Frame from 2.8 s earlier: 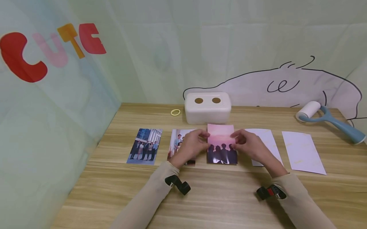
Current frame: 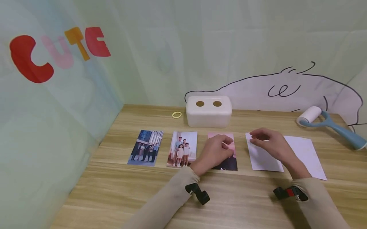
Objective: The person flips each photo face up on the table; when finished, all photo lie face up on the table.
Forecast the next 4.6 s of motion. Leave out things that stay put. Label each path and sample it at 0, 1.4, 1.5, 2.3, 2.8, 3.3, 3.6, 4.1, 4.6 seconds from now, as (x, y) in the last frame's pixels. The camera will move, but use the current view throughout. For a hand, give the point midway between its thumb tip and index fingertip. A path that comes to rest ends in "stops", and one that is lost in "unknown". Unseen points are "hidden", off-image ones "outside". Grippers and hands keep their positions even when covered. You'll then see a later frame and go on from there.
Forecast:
dark blue sunset photo: (263, 154) (263, 154) (263, 154) (265, 151) (265, 149) (265, 149) (265, 147) (266, 145) (260, 149)
left hand: (225, 146) (254, 159) (254, 159) (253, 158) (253, 157) (254, 158) (254, 152) (253, 147) (251, 141)
right hand: (242, 137) (266, 142) (266, 142) (266, 142) (268, 145) (269, 141) (270, 136) (261, 140) (252, 141)

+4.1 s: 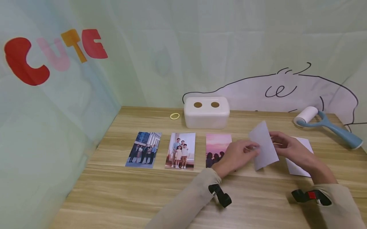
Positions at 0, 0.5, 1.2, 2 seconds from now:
dark blue sunset photo: (264, 146) (258, 149) (266, 155) (268, 153)
left hand: (252, 148) (249, 142) (247, 142) (245, 149)
right hand: (259, 140) (250, 142) (249, 143) (266, 145)

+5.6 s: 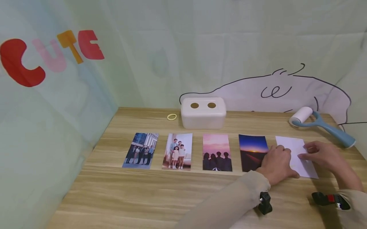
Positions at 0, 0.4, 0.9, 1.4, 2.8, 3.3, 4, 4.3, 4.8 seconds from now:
red and orange photo: (296, 156) (296, 156) (297, 153) (298, 154) (289, 147) (291, 154) (292, 146) (292, 147) (293, 153)
left hand: (285, 166) (285, 165) (285, 163) (286, 159) (281, 142) (278, 139) (273, 142) (269, 140) (270, 147)

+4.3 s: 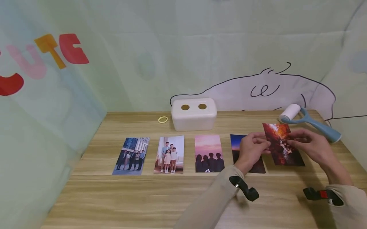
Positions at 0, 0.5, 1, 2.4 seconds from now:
red and orange photo: (282, 144) (283, 150) (281, 154) (280, 155)
left hand: (260, 139) (261, 145) (259, 149) unknown
right hand: (279, 137) (279, 141) (279, 146) unknown

